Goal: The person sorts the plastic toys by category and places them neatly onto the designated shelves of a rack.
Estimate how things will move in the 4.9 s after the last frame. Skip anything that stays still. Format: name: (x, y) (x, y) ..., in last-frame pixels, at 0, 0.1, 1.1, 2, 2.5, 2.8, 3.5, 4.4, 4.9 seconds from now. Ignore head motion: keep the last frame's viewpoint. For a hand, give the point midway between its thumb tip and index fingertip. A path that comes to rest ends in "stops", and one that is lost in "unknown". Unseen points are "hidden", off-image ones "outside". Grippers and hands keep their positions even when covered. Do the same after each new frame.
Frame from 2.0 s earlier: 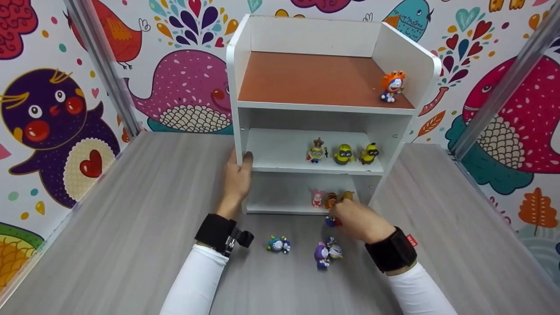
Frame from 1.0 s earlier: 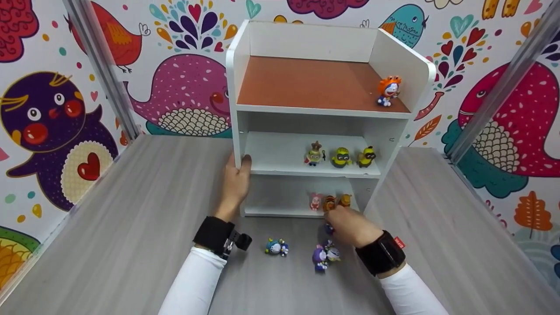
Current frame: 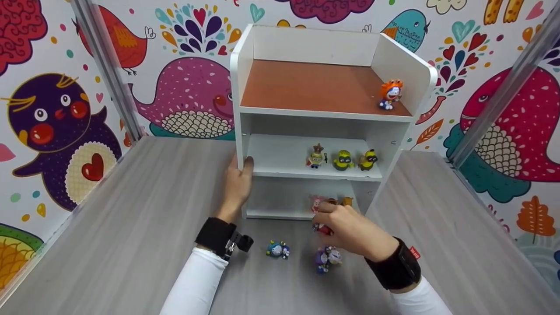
black-hooded Doraemon figurine: (322, 228) (324, 227) (331, 208) (371, 96) (366, 95) stops
right hand: (318, 236) (318, 234) (331, 210) (369, 95) (365, 91) (364, 89) (364, 90) (353, 193) (322, 211)

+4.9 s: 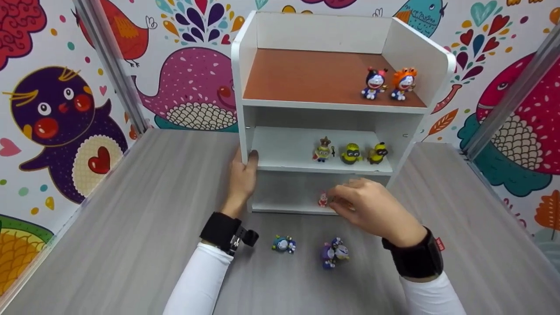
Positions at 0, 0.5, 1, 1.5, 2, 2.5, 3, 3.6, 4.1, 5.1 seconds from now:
teal-hooded Doraemon figurine: (283, 244) (283, 244) (282, 246) (282, 247) (289, 253) (294, 249) (305, 218) (322, 199) (326, 187) (327, 178)
right hand: (328, 207) (287, 247) (289, 254) (287, 253) (291, 258) (293, 256) (303, 227) (325, 205) (317, 191) (320, 179)

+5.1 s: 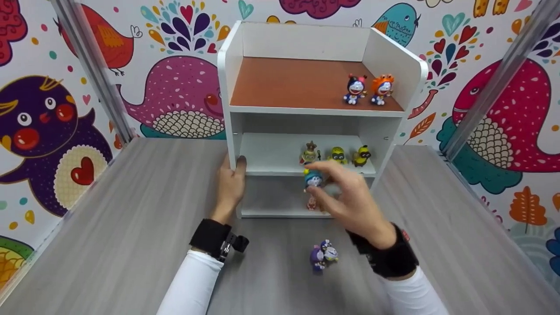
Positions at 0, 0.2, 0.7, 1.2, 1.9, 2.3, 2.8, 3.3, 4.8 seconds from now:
teal-hooded Doraemon figurine: (313, 181) (326, 147) (331, 81) (327, 86) stops
purple-hooded Doraemon figurine: (317, 257) (317, 257) (317, 257) (317, 257) (317, 257) (317, 257) (317, 257) (316, 255) (303, 223)
right hand: (307, 181) (322, 152) (326, 81) (323, 83) (332, 78) (332, 176) (312, 245) (316, 261) (297, 229)

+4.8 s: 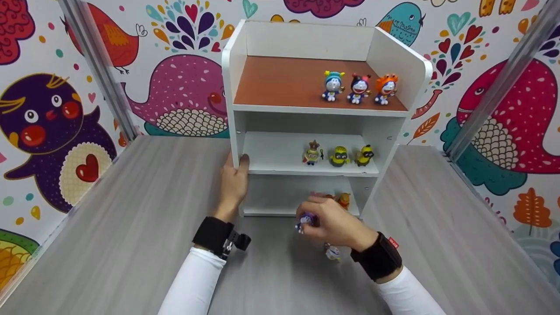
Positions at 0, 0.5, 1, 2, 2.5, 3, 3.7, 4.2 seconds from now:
purple-hooded Doraemon figurine: (305, 222) (308, 211) (315, 141) (304, 86) stops
right hand: (300, 228) (305, 211) (313, 141) (301, 81) (301, 81) (323, 83) (336, 215) (329, 257)

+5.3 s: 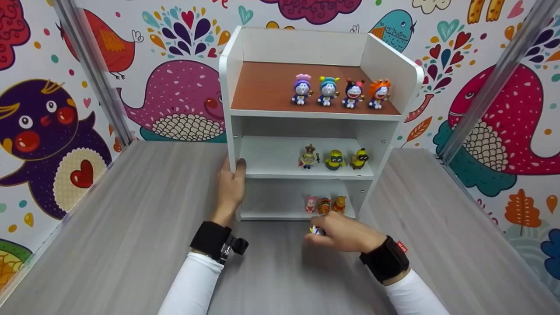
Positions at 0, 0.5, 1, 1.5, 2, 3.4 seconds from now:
white-hooded Doraemon figurine: (317, 231) (313, 231) (311, 213) (294, 104) (280, 83) (267, 89)
right hand: (308, 242) (307, 239) (304, 219) (289, 109) (279, 84) (268, 87)

